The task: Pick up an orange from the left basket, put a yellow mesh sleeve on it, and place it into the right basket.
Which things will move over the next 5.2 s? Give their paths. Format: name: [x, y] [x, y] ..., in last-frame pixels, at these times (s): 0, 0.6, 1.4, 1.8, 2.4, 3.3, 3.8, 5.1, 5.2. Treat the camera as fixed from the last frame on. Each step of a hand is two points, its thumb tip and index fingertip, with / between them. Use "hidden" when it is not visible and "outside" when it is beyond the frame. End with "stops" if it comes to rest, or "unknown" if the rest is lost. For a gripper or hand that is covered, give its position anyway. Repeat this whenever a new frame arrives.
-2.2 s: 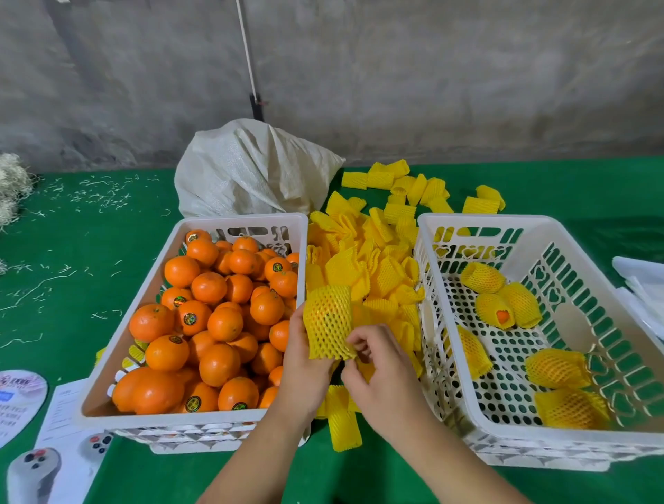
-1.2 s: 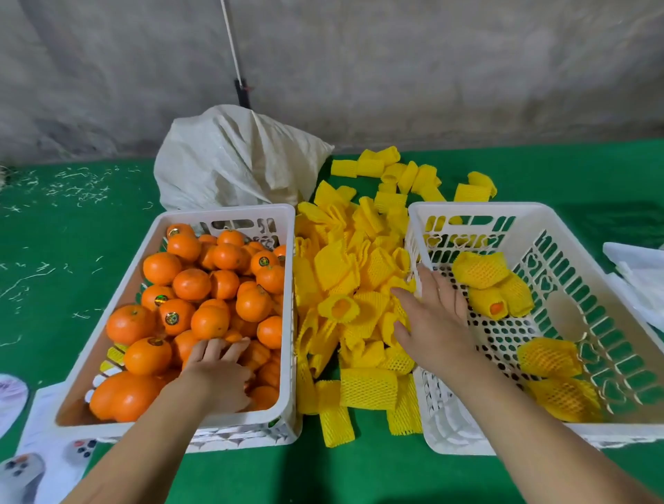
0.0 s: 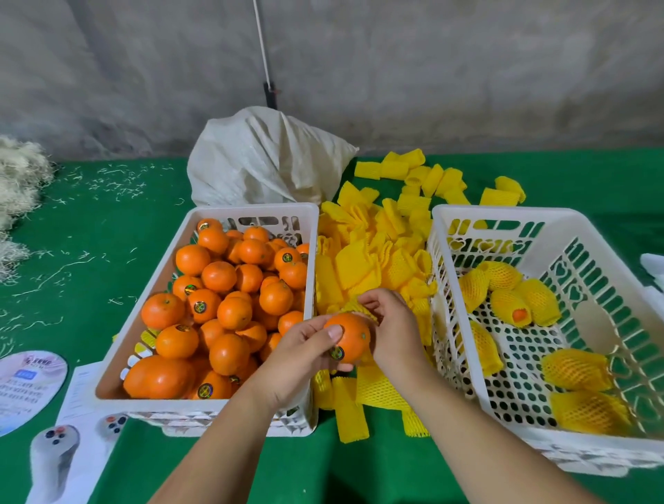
orange: [348, 337] [346, 333] [334, 315] [327, 322] [487, 286] hidden hidden hidden hidden
yellow mesh sleeve: [359, 311] [352, 307] [335, 308] [329, 320] [484, 285] hidden hidden hidden hidden
orange: [229, 353] [229, 353] [229, 353] [229, 353] [239, 345] [250, 336] [262, 342] [335, 323] [338, 324]
yellow mesh sleeve: hidden hidden hidden hidden [380, 313] [371, 309] [371, 314] [353, 292] [355, 286]
left hand: [348, 325]/[356, 322] [363, 352]/[345, 299] [351, 333]/[325, 295] [344, 327]/[320, 298] [278, 366]/[282, 336] [261, 380]/[261, 371] [273, 360]/[271, 322] [353, 334]/[334, 299] [357, 341]/[337, 298]
right hand: [363, 316]/[356, 302] [359, 306]/[353, 295] [370, 325]/[360, 303] [349, 315]/[354, 292] [490, 259]/[504, 256] [376, 331]/[374, 321] [390, 307]/[388, 304] [351, 330]/[351, 299] [362, 317]/[355, 297]

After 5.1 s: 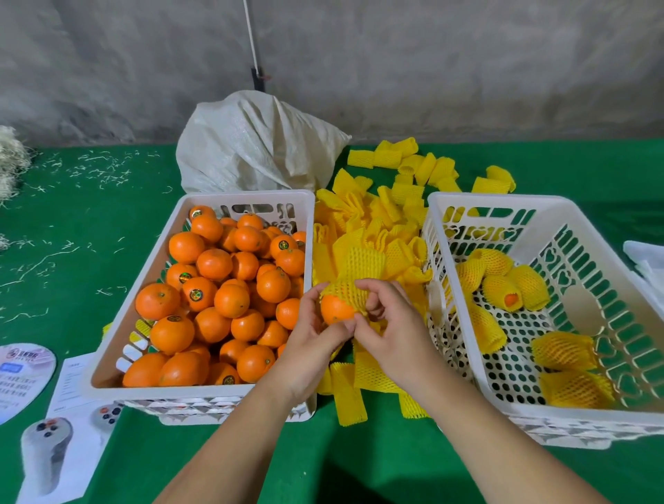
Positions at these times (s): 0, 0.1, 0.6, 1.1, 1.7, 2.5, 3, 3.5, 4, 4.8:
orange: [338, 307] [342, 307] [341, 317] [337, 310] [322, 292] [310, 288] [493, 264] [491, 290] hidden hidden
yellow mesh sleeve: [355, 276] [356, 270] [354, 284] [340, 282] [322, 282] [309, 286] [494, 263] [490, 290] stops
orange: [255, 363] [255, 363] [255, 363] [255, 363] [255, 363] [255, 363] [265, 350] [273, 340] [280, 332] [345, 314]
yellow mesh sleeve: [377, 372] [377, 372] [377, 372] [377, 372] [377, 372] [377, 372] [377, 372] [374, 366] [365, 323] [359, 294]
left hand: [355, 317]/[335, 284] [359, 324]/[338, 283] [360, 316]/[338, 304] [358, 320]/[328, 288] [327, 304]/[312, 280] [323, 315]/[295, 286] [287, 321]/[284, 297] [284, 366]/[295, 342] [289, 347]/[285, 315] [348, 320]/[345, 299]
right hand: [354, 313]/[353, 283] [364, 301]/[357, 281] [366, 309]/[359, 295] [372, 300]/[365, 290] [366, 303]/[358, 295] [340, 312]/[349, 292] [465, 275]/[522, 256] [386, 388]/[383, 384] [378, 345]/[359, 315] [365, 299]/[361, 285]

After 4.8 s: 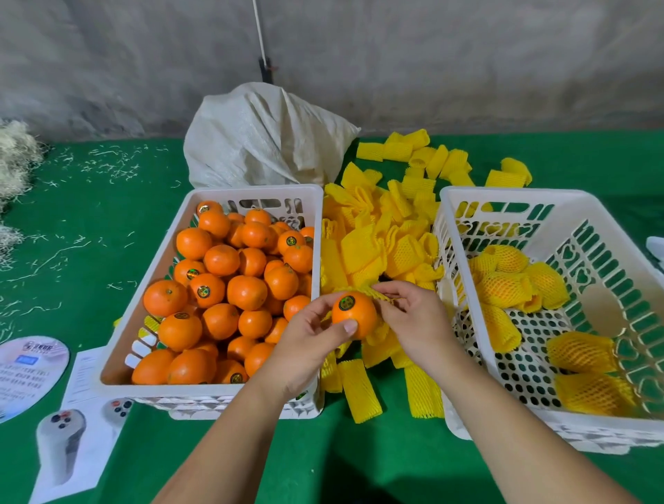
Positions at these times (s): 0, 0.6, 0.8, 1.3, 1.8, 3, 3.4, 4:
orange: [354, 315] [342, 321] [345, 327] [342, 320] [339, 304] [521, 280] [556, 314] hidden
yellow mesh sleeve: [368, 296] [351, 293] [347, 294] [350, 286] [344, 293] [527, 277] [558, 315] [558, 315]
orange: [261, 361] [261, 361] [261, 361] [261, 361] [261, 361] hidden hidden [275, 339]
yellow mesh sleeve: hidden hidden hidden hidden hidden [418, 349] [403, 346] [398, 303]
left hand: [357, 322]/[354, 298] [367, 320]/[348, 297] [344, 316]/[341, 284] [352, 318]/[349, 291] [338, 307]/[333, 293] [284, 352]/[288, 320] [274, 355]/[282, 326] [284, 346]/[275, 330]
right hand: [374, 299]/[370, 285] [364, 310]/[360, 283] [353, 320]/[349, 288] [354, 316]/[347, 290] [340, 329]/[337, 309] [484, 293]/[537, 287] [397, 358]/[397, 336] [409, 314]/[404, 302]

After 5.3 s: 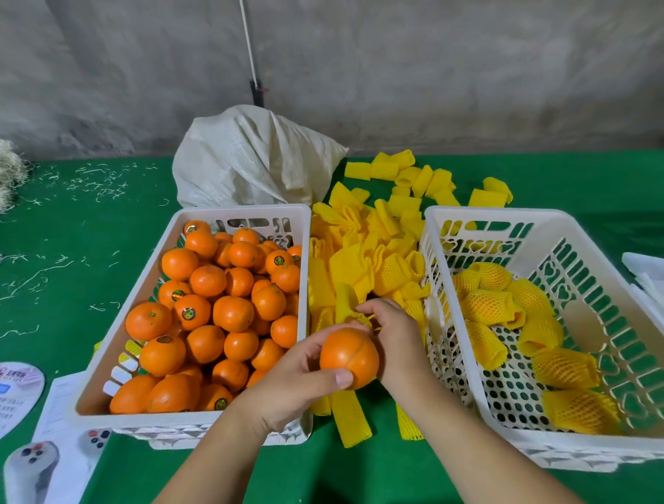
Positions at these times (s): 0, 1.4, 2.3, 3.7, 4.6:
orange: [350, 357] [330, 325] [383, 315] [496, 406] hidden
yellow mesh sleeve: [351, 307] [330, 319] [383, 313] [502, 411] [502, 411]
orange: hidden hidden [284, 379] [332, 309] [328, 322]
yellow mesh sleeve: hidden hidden hidden [344, 291] [353, 312]
left hand: [361, 366]/[363, 326] [341, 346]/[323, 299] [370, 363]/[340, 300] [342, 316]/[332, 299] [346, 320]/[319, 291]
right hand: [356, 324]/[354, 307] [359, 346]/[346, 300] [370, 325]/[384, 292] [366, 311]/[373, 291] [365, 324]/[361, 323]

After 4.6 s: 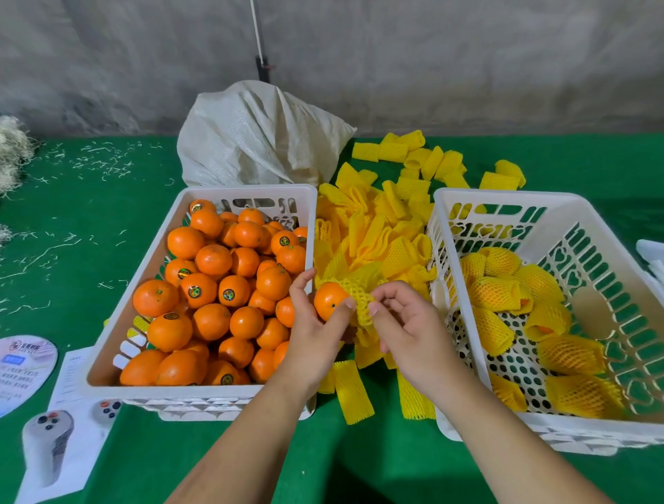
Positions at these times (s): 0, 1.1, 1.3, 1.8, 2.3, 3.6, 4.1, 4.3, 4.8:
orange: [333, 301] [337, 294] [335, 289] [364, 298] [348, 287] [532, 368] [532, 368] hidden hidden
yellow mesh sleeve: [358, 293] [337, 291] [334, 286] [363, 298] [345, 287] [521, 362] stops
orange: hidden hidden hidden hidden hidden hidden hidden [268, 333] [249, 336]
left hand: [352, 300]/[324, 272] [349, 299]/[341, 281] [348, 300]/[338, 278] [363, 336]/[346, 272] [358, 307]/[351, 290] [275, 358]/[284, 320] [279, 348]/[279, 319] [271, 341]/[272, 314] [266, 333]/[269, 317]
right hand: [371, 305]/[366, 303] [369, 324]/[361, 288] [361, 325]/[375, 283] [374, 299]/[367, 279] [365, 305]/[368, 273] [396, 341]/[399, 299] [350, 355]/[346, 327] [342, 333]/[344, 314] [363, 328]/[364, 322]

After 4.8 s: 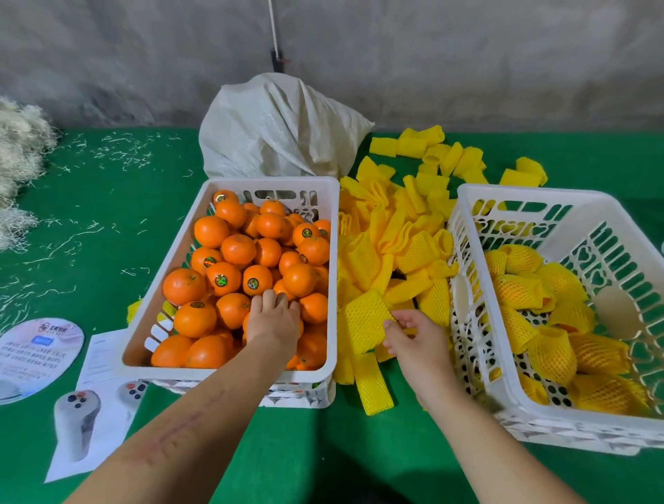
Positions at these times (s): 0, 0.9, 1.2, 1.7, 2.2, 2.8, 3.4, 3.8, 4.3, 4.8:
orange: [272, 325] [344, 305] [349, 313] [379, 355] [347, 317] [361, 315] [366, 314] [346, 305] [344, 307] [350, 311]
yellow mesh sleeve: [368, 320] [375, 313] [380, 301] [382, 304] [363, 293] [370, 279] [379, 273] [352, 269] [362, 274] [353, 278]
left hand: [289, 323]/[291, 307] [354, 300]/[344, 281] [364, 314]/[355, 284] [394, 378]/[406, 323] [367, 325]/[335, 291] [386, 324]/[353, 280] [376, 322]/[355, 287] [353, 300]/[336, 269] [365, 307]/[346, 280] [370, 321]/[337, 276]
right hand: [388, 320]/[389, 314] [380, 313]/[376, 317] [386, 310]/[384, 305] [385, 309]/[389, 314] [386, 324]/[375, 315] [403, 298]/[390, 289] [404, 293]/[401, 278] [368, 307]/[372, 266] [369, 296]/[370, 296] [382, 310]/[374, 285]

